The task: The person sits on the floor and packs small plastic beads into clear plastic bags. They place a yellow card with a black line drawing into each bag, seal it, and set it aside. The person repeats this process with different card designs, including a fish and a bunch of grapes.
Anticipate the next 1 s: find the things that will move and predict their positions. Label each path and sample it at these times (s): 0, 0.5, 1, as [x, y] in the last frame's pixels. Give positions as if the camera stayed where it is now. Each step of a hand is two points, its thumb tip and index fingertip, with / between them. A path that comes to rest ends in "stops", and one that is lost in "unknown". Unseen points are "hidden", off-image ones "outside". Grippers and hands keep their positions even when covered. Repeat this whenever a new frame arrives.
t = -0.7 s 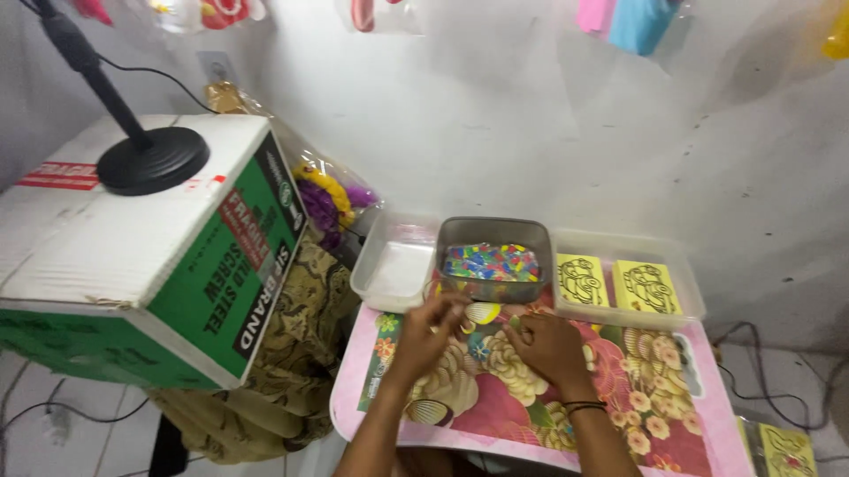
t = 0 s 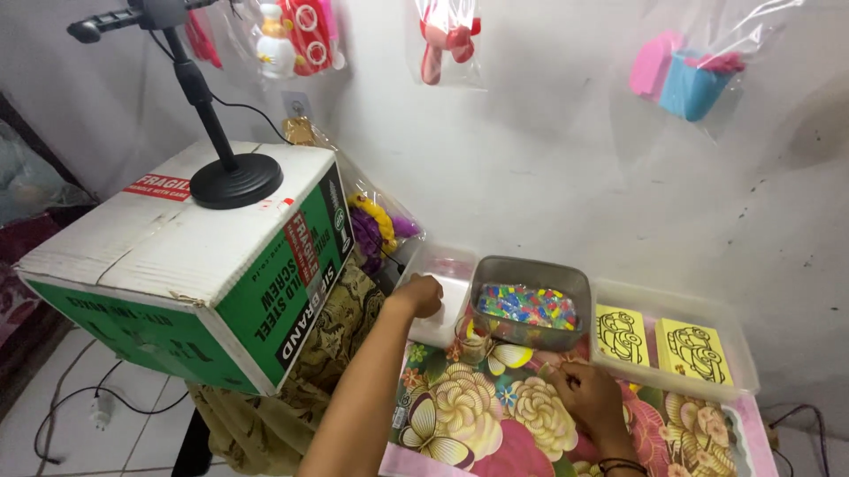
clear plastic bag: hidden [438, 297] [498, 252]
left hand: [429, 301]/[435, 300] [430, 305]/[424, 299] [494, 253]/[494, 248]
right hand: [549, 373]/[567, 392] [551, 372]/[564, 389] [575, 366]/[587, 391]

